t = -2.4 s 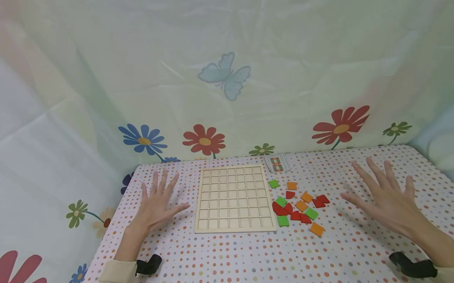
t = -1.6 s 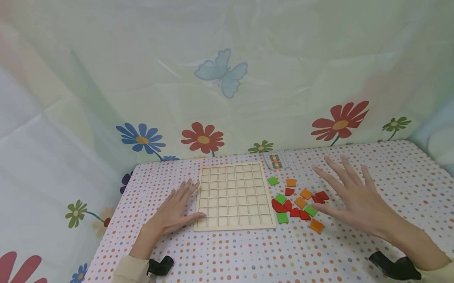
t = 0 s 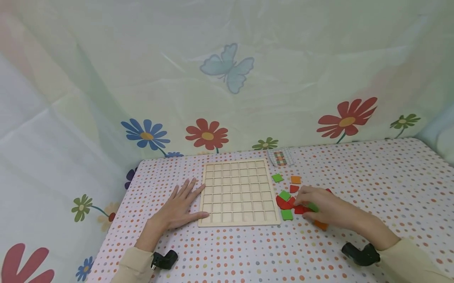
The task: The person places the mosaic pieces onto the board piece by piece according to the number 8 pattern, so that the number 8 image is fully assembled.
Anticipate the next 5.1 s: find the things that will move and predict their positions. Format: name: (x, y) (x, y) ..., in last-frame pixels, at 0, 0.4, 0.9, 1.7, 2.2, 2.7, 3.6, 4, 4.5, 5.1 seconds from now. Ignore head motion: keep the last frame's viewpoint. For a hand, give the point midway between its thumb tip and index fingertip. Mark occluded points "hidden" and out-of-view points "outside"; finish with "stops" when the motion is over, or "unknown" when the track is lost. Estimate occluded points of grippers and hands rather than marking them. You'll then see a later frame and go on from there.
red quarter-circle mosaic piece: (299, 210) (299, 210) (300, 210) (258, 180) (230, 169) (227, 172) stops
right hand: (306, 215) (307, 213) (307, 213) (267, 182) (240, 169) (236, 170) (234, 173) (234, 174) (252, 182) (314, 212)

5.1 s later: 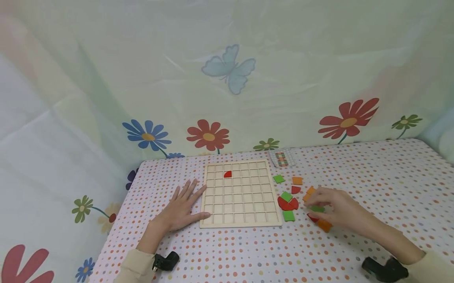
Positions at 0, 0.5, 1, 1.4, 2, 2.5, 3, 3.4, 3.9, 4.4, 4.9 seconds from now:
orange square mosaic piece: (324, 226) (323, 223) (322, 224) (322, 224) (321, 223) (279, 186) (239, 171) stops
right hand: (316, 213) (331, 222) (331, 222) (331, 223) (328, 223) (287, 188) (248, 171) (244, 170) (244, 171) (244, 171) (248, 171)

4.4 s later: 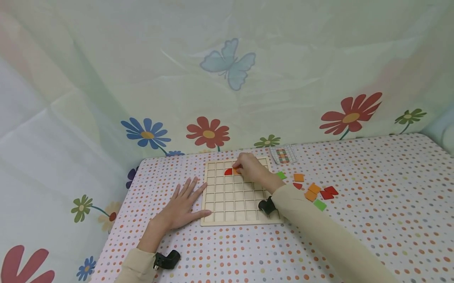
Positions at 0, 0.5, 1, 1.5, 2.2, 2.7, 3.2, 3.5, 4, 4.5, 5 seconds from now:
red quarter-circle mosaic piece: (315, 214) (315, 214) (315, 214) (315, 214) (315, 214) (314, 212) (318, 213) (319, 213) (269, 176) (248, 166) (246, 170)
right hand: (245, 169) (249, 168) (268, 184) (286, 190) (321, 214) (321, 217) (323, 218) (325, 215) (278, 175) (256, 164) (254, 167)

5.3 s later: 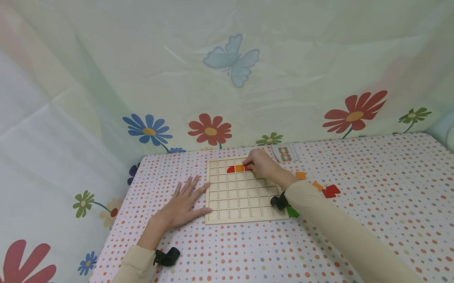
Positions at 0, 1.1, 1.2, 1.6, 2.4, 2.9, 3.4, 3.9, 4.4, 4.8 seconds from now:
green square mosaic piece: (293, 212) (293, 212) (293, 212) (293, 212) (295, 214) (297, 216) (291, 207) (246, 179) (231, 174) (231, 176)
right hand: (255, 165) (274, 180) (280, 188) (299, 215) (301, 217) (304, 221) (298, 208) (254, 179) (237, 174) (237, 175)

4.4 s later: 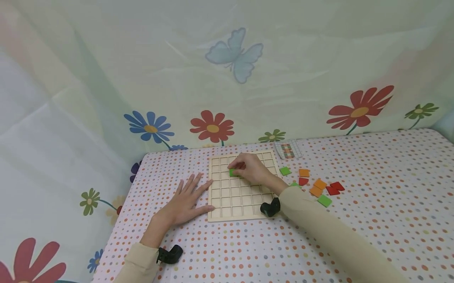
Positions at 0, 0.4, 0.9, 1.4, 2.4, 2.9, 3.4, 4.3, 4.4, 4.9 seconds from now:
green square mosaic piece: (325, 200) (325, 200) (325, 200) (325, 200) (325, 200) (324, 200) (324, 202) (291, 183) (278, 178) (254, 169)
right hand: (240, 171) (240, 173) (240, 174) (242, 174) (327, 206) (331, 203) (333, 204) (298, 185) (287, 180) (262, 171)

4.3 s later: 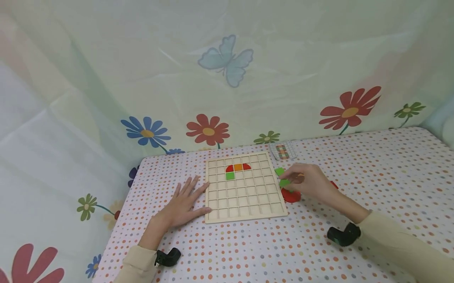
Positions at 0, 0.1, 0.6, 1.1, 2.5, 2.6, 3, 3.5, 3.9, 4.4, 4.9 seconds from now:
green square mosaic piece: (285, 182) (273, 178) (250, 170) stops
right hand: (293, 184) (281, 180) (257, 172) (256, 173) (281, 182) (288, 187) (305, 200) stops

